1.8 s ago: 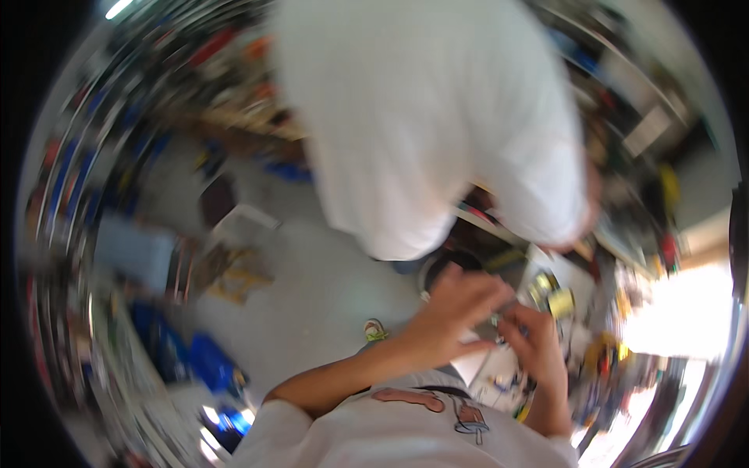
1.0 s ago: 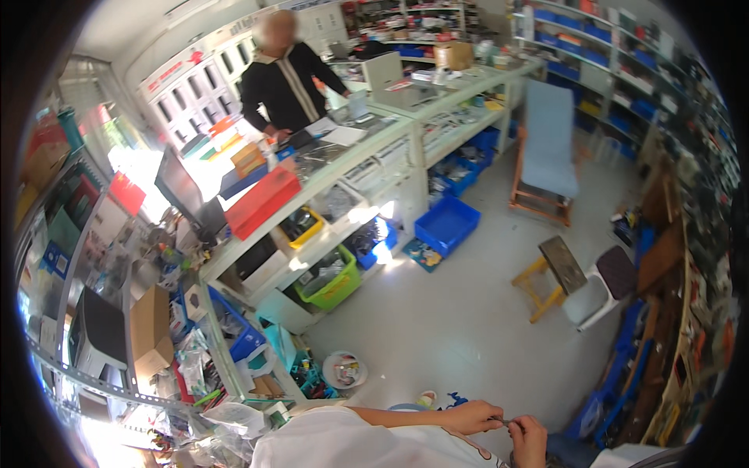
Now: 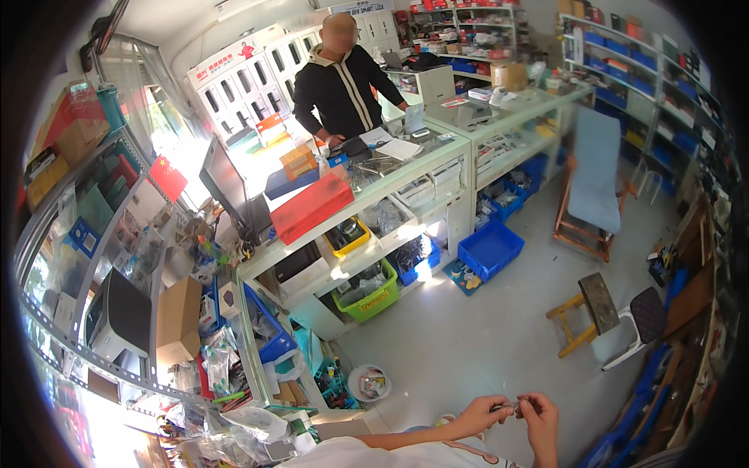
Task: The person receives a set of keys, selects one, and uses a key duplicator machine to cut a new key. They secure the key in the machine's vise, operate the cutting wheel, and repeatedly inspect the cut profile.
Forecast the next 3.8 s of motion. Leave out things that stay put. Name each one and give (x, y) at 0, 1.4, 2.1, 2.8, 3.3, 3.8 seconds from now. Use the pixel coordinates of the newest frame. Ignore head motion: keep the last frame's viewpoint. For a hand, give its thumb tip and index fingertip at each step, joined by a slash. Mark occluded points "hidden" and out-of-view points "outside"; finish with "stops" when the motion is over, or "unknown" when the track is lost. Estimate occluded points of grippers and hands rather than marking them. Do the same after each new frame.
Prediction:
bunch of keys with blue strap: (510, 408) (460, 165) (453, 159) (485, 221) (523, 236) (575, 278)
left hand: (511, 410)/(509, 414) (460, 152)/(464, 161) (453, 147)/(461, 155) (491, 212)/(495, 223) (525, 233)/(528, 243) (573, 275)/(576, 281)
right hand: (523, 402)/(519, 400) (471, 141)/(470, 136) (463, 137)/(464, 130) (498, 208)/(501, 206) (533, 226)/(536, 221) (588, 271)/(593, 264)

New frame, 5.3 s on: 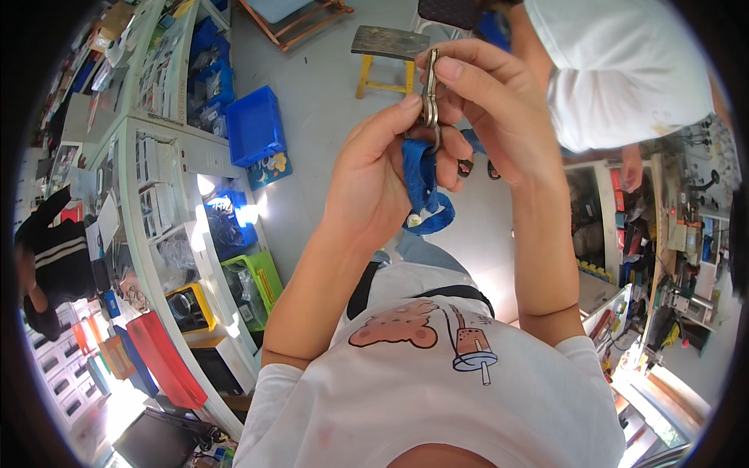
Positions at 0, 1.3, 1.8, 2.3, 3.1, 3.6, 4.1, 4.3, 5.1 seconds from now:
bunch of keys with blue strap: (426, 143) (455, 155) (454, 179) (480, 174) (460, 165) (575, 194) (658, 225) (662, 236) (665, 178)
left hand: (404, 95)/(449, 111) (459, 155)/(466, 138) (461, 156)/(479, 175) (449, 178)/(480, 130) (455, 187)/(464, 132) (571, 204)/(581, 168) (648, 228)/(658, 213) (654, 240)/(662, 229) (661, 184)/(662, 181)
right hand: (445, 68)/(424, 64) (511, 132)/(497, 107) (522, 144)/(501, 117) (518, 156)/(508, 126) (521, 154)/(504, 126) (612, 193)/(607, 173) (669, 232)/(670, 225) (670, 244)/(670, 239) (670, 181)/(671, 182)

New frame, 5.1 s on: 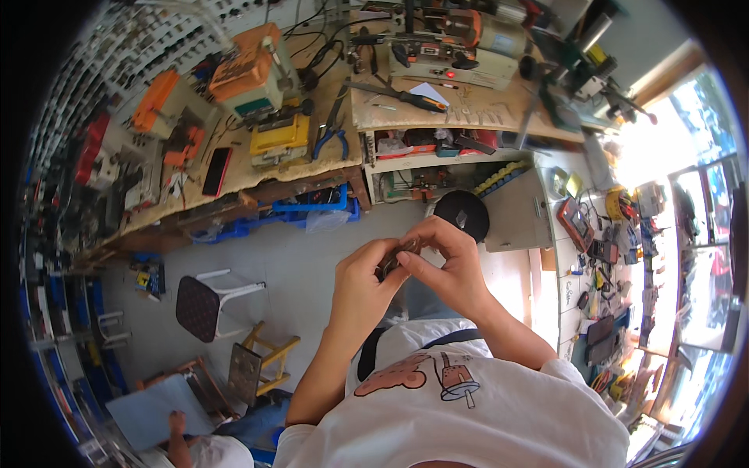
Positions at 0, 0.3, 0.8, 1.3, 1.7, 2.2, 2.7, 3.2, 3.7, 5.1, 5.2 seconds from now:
bunch of keys with blue strap: (396, 260) (383, 218) (489, 170) (564, 197) (571, 244) (528, 276) (547, 291) (559, 285) (558, 284) (509, 328) (509, 327)
left hand: (407, 264)/(400, 246) (387, 196)/(382, 191) (454, 147)/(454, 136) (533, 135)/(534, 135) (594, 201)/(588, 207) (581, 240)/(579, 254) (601, 271)/(597, 276) (615, 261)/(613, 272) (617, 252)/(624, 275) (573, 346)/(551, 354) (571, 346)/(547, 355)
right hand: (402, 259)/(404, 243) (390, 192)/(391, 177) (540, 74)/(535, 71) (626, 169)/(623, 167) (612, 202)/(611, 198) (601, 265)/(602, 256) (613, 283)/(612, 278) (621, 277)/(619, 270) (630, 271)/(628, 264) (571, 361)/(570, 362) (568, 363)/(568, 364)

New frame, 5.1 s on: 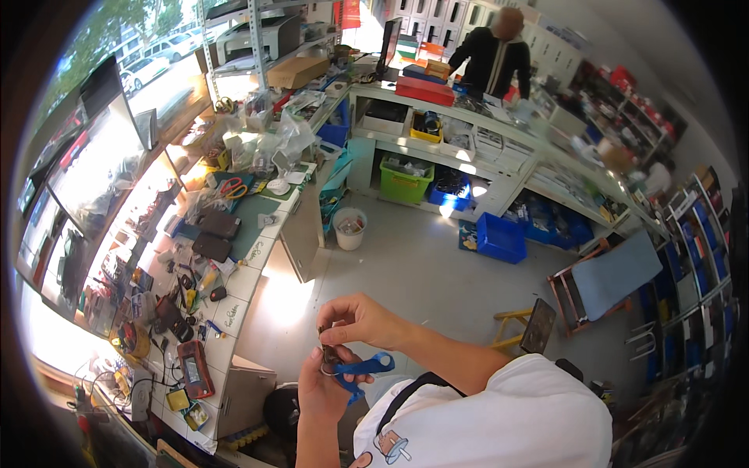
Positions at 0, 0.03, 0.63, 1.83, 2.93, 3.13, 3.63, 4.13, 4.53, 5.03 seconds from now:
bunch of keys with blue strap: (342, 366) (342, 367) (352, 368) (217, 306) stops
left hand: (309, 349)/(341, 358) (312, 350)/(345, 360) (327, 356)/(354, 364) (327, 442)/(321, 444) outside outside outside outside outside outside
right hand: (321, 339)/(320, 336) (326, 341)/(324, 337) (337, 349)/(334, 344) (261, 283)/(259, 277) outside outside outside outside outside outside

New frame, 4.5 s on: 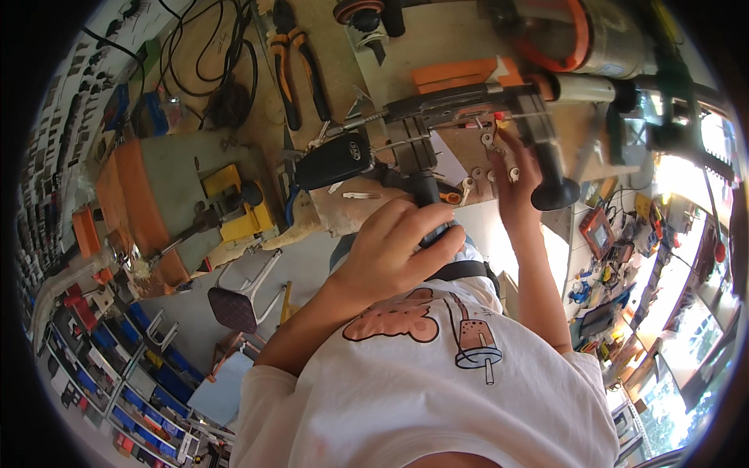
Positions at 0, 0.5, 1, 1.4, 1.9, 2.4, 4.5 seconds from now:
key duplicator carriage with black clamp handles: (459, 115) (456, 110) (454, 113) (463, 100) (454, 90) (524, 81) (524, 81)
car key with black fob: (334, 161) (336, 161) (335, 145) (334, 124) (305, 115) (335, 66) (335, 66)
left hand: (441, 243)/(459, 231) (359, 186)/(328, 129) (411, 224)/(389, 138) (445, 239)/(398, 176) (461, 220)/(383, 135) (410, 173)/(297, 86) outside
right hand: (502, 156)/(504, 138) (569, 178)/(561, 149) (540, 183)/(553, 154) (557, 148)/(570, 113) (659, 155)/(645, 122) (645, 98)/(624, 83) (563, 280)/(570, 269)

